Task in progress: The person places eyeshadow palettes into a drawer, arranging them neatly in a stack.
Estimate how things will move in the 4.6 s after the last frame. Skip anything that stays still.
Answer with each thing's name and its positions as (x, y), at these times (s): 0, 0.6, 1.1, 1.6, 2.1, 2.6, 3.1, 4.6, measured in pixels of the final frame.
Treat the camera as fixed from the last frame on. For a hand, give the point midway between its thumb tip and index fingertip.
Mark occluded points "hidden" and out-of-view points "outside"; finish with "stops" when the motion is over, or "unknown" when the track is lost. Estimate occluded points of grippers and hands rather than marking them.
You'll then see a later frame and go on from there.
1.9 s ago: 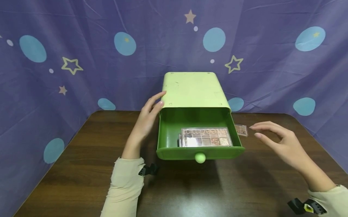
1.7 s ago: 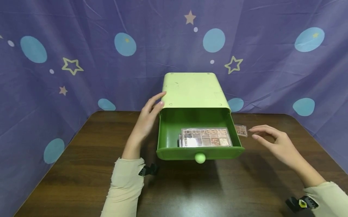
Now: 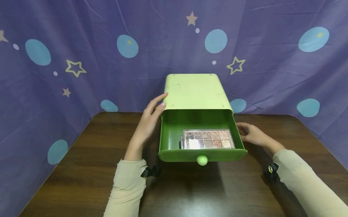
clear eyeshadow palette with gold lettering: (241, 132) (242, 133) (246, 138) (250, 141) (256, 139) (262, 137) (262, 136) (216, 129)
right hand: (231, 132) (232, 133) (236, 137) (241, 140) (250, 140) (259, 139) (259, 138) (212, 134)

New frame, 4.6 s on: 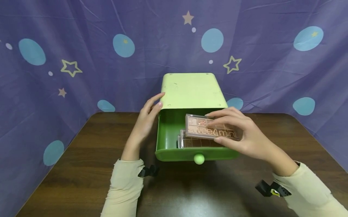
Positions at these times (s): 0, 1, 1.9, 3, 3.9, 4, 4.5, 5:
clear eyeshadow palette with gold lettering: (213, 128) (203, 134) stops
green plastic drawer with round knob: (199, 146) (199, 146) (199, 146) (198, 146) (199, 140) (199, 140) (197, 134) (196, 129)
right hand: (208, 133) (199, 138) (215, 160) (194, 164) (195, 155) (195, 155) (193, 147) (191, 141)

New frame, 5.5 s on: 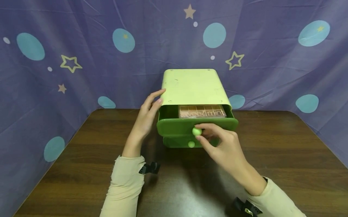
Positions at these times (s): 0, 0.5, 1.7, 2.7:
green plastic drawer with round knob: (197, 122) (196, 119) (195, 114) hidden
right hand: (191, 132) (191, 127) (189, 119) unknown

